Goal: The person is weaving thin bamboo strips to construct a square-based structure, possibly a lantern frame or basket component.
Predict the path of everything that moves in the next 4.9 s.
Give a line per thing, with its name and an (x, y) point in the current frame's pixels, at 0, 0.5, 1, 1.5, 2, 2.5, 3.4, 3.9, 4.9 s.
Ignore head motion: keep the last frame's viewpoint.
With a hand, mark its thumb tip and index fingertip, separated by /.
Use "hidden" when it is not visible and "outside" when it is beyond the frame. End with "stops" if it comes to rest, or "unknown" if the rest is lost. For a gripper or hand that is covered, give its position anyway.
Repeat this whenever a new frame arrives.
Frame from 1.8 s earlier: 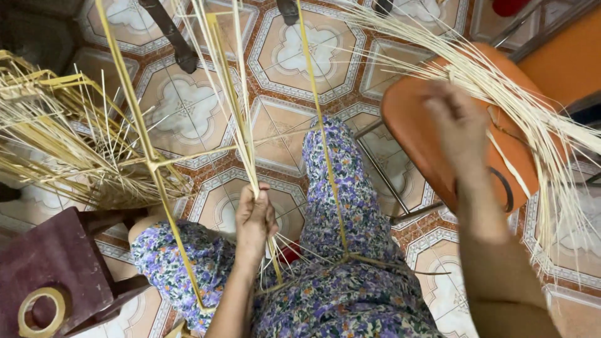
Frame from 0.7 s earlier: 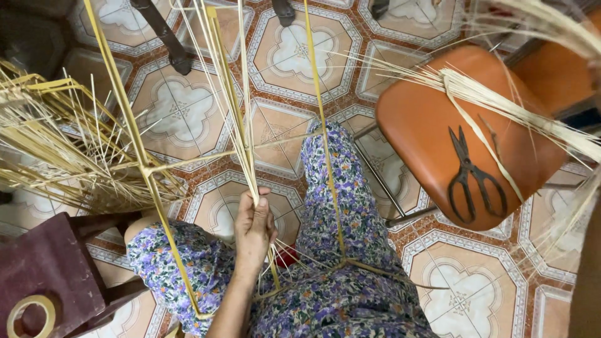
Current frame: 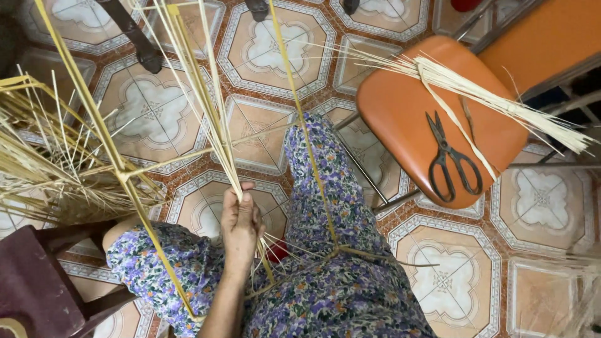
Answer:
yellow rectangular frame with thin bamboo strips: (223, 146) (213, 155) (213, 157) (230, 155) (231, 153) (238, 144) (316, 169) (330, 146) (239, 164)
small maroon stool: (30, 286) (30, 286) (30, 286) (30, 286) (30, 286) outside outside (211, 123) (251, 167)
roll of yellowish tape: (9, 330) (9, 330) (9, 330) (9, 330) (9, 330) outside outside (191, 161) (256, 198)
left hand: (250, 195)/(255, 188) (245, 201)/(250, 194) (249, 205)/(255, 200) (253, 219)/(247, 205) outside outside outside (183, 176)/(170, 160) (263, 202)/(274, 195)

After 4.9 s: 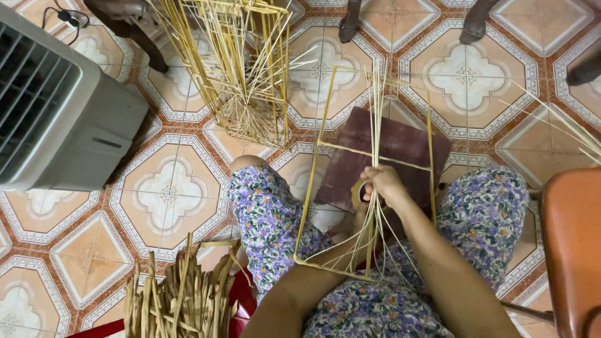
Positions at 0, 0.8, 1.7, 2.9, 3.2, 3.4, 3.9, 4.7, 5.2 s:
yellow rectangular frame with thin bamboo strips: (376, 157) (380, 159) (376, 153) (369, 160) (373, 163) (370, 165) (359, 157) (359, 153) (345, 141)
roll of yellowish tape: (362, 193) (265, 181) (446, 200) outside stops
orange padded metal chair: (575, 249) (575, 249) (575, 249) outside outside outside (574, 152) (513, 43) (446, 32)
left hand: (366, 201)/(378, 202) (264, 187)/(268, 177) (384, 231)/(367, 193) (371, 226)/(343, 208) (366, 219)/(347, 205) (359, 216)/(346, 204) (361, 219)/(338, 209) (367, 228)/(352, 214) (356, 216)/(355, 214)
right hand: (369, 166)/(364, 176) (373, 170)/(367, 175) (439, 195)/(437, 187) outside outside outside outside (511, 88)/(498, 88) (434, 74)/(426, 76)

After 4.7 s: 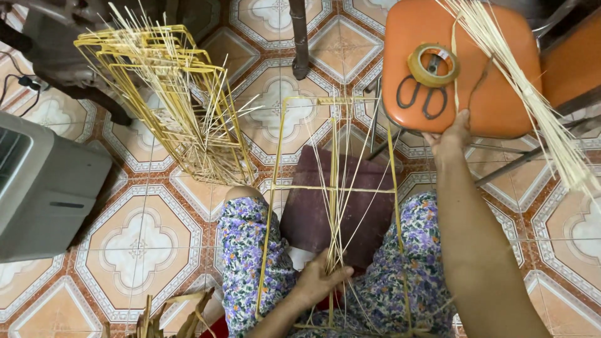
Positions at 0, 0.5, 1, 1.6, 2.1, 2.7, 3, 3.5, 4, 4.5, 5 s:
yellow rectangular frame with thin bamboo strips: (333, 189) (316, 176) (300, 176) (257, 195) (353, 169) (362, 171) (358, 171) (358, 167) (368, 170) (363, 171) (353, 178)
orange padded metal chair: (462, 68) (399, 61) (378, 61) stops
black scissors: (429, 77) (429, 77) (429, 77) (429, 77) (429, 77) (429, 77) (429, 77) (342, 84) (342, 80) (294, 57) (58, 96)
left hand: (351, 270)/(336, 254) (338, 257)/(337, 255) (327, 255)/(328, 251) (313, 287)/(312, 280) (367, 247)/(367, 242) (311, 225)/(316, 200) (299, 114)/(305, 109) (337, 90)/(327, 83) (331, 82)/(326, 67) (292, 53)/(282, 45) (56, 101)/(47, 103)
right hand: (469, 110)/(457, 110) (395, 102)/(388, 104) (372, 117)/(367, 121) (352, 201)/(345, 168) (423, 198)/(425, 172) (421, 208)/(440, 188) (428, 213)/(432, 193) (425, 213)/(431, 195) (429, 218)/(436, 200) (425, 215)/(430, 198) (417, 217)/(423, 198)

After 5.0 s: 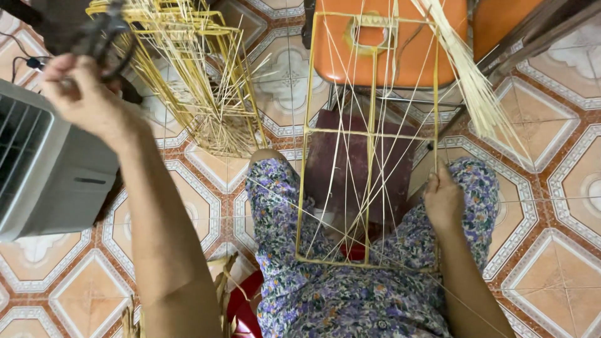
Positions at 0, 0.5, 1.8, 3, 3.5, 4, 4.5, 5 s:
yellow rectangular frame with thin bamboo strips: (371, 134) (370, 135) (359, 126) stops
small maroon stool: (360, 166) (360, 166) (360, 166) (360, 166) (373, 172) (363, 169) (340, 156) (340, 156)
orange padded metal chair: (390, 30) (390, 30) (390, 30) (365, 31) (338, 41) (347, 57) stops
black scissors: (105, 38) (157, 176) (322, 181) stops
left hand: (88, 61)/(80, 62) (70, 132)/(75, 124) (281, 165)/(284, 161) (302, 77)/(296, 78) (275, 114)/(284, 114) (327, 173)/(316, 168) (278, 168)/(268, 159) (289, 249)/(283, 223)
right hand: (433, 174)/(438, 157) (437, 173)/(440, 155) (498, 111)/(522, 93) (480, 57)/(500, 37) (461, 56)/(475, 40) (453, 141)/(448, 132) (477, 203)/(466, 186) (406, 197)/(400, 188)

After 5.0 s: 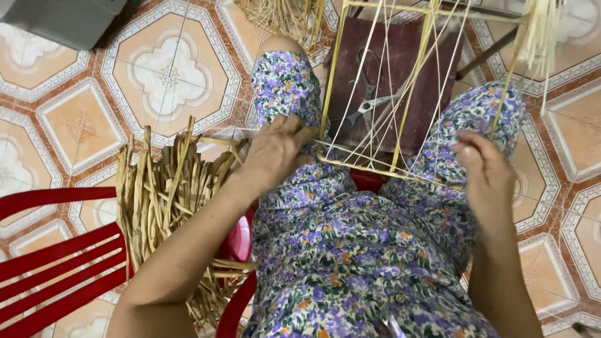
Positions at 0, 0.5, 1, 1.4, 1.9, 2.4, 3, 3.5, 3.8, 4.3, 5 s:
yellow rectangular frame with thin bamboo strips: (430, 13) outside outside outside outside outside (393, 21) (396, 41) (398, 45) (375, 86) (375, 86)
left hand: (308, 164)/(311, 135) (342, 41)/(340, 14) (269, 53)/(261, 55) (246, 77)/(241, 83) (290, 218)/(286, 201) (281, 209)/(275, 202) (313, 133)/(302, 112) (305, 141)/(307, 126) (306, 151)/(306, 123) (253, 166)/(253, 148) (163, 212)/(161, 213)
right hand: (465, 151)/(459, 140) (401, 148)/(400, 150) (403, 146)/(398, 153) (417, 149)/(402, 148) (411, 139)/(396, 135) (408, 116)/(396, 116) (385, 135)/(375, 129) (411, 131)/(406, 122) (410, 128)/(413, 111) (496, 159)/(486, 151) (430, 180)/(424, 174)

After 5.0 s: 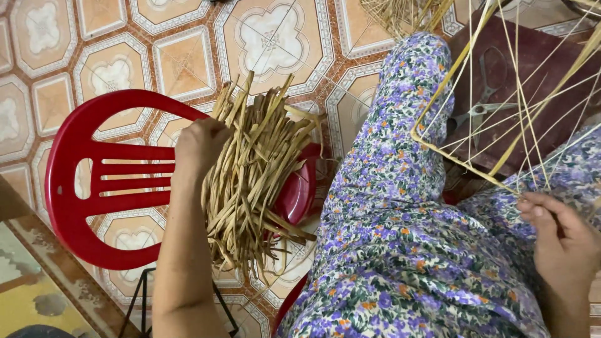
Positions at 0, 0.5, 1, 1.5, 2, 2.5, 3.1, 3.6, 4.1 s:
yellow rectangular frame with thin bamboo strips: (568, 66) (568, 66) outside outside outside outside outside outside outside
red plastic chair with dried stalks on its seat: (193, 178) (197, 176) (193, 175) (217, 177) (225, 189) stops
single flat dried tan stalk: hidden hidden hidden hidden (237, 140) (239, 123) (375, 104) (563, 145) (501, 207)
left hand: (233, 136)/(229, 137) (199, 166)/(201, 171) (74, 153)/(74, 165) (100, 153)/(108, 164) (233, 106)/(236, 102) (233, 93)/(237, 95) outside (482, 112)/(539, 66) (483, 192)/(507, 191)
right hand: (538, 206)/(532, 198) (502, 190)/(494, 180) (497, 200)/(518, 178) (522, 192)/(511, 184) (532, 194)/(517, 189) (521, 188)/(514, 183) (467, 171)/(482, 125) (576, 179)/(574, 140) (489, 238)/(484, 228)

